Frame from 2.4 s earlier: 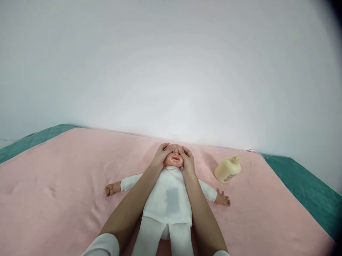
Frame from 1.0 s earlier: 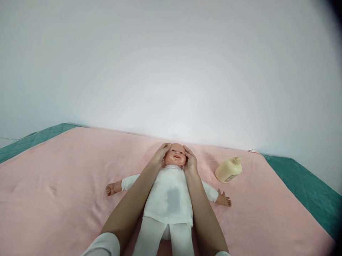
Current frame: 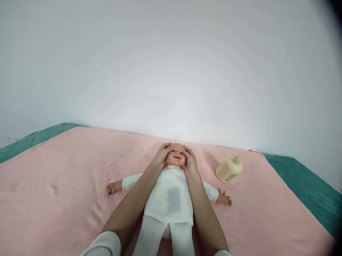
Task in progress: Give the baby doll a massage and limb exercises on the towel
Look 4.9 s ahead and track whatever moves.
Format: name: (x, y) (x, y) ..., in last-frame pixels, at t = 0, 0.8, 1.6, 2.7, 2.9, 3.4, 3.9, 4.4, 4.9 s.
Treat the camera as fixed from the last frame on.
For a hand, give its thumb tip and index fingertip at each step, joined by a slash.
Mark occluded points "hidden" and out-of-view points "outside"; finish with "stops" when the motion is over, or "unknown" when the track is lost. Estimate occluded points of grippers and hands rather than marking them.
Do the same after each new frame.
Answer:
left hand: (174, 146)/(171, 145) (172, 144)/(171, 144) (176, 148)/(171, 144) (172, 146)/(171, 143) (171, 147)/(171, 143) (175, 152)/(172, 140) (173, 167)/(173, 142) (174, 166)/(171, 141) (174, 164)/(170, 142)
right hand: (182, 150)/(184, 147) (183, 150)/(183, 146) (180, 149)/(183, 146) (183, 150)/(183, 146) (183, 151)/(184, 145) (179, 154)/(182, 145) (176, 165)/(184, 142) stops

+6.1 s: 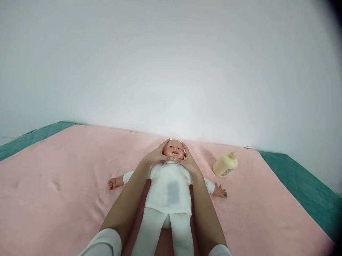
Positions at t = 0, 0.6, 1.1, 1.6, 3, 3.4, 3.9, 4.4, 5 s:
right hand: (174, 159)/(182, 143) (174, 157)/(182, 144) (178, 156)/(183, 145) (177, 158)/(182, 145) (181, 156)/(183, 145) (176, 160)/(183, 146) (175, 158)/(182, 145) (177, 157)/(182, 145) (180, 159)/(183, 146)

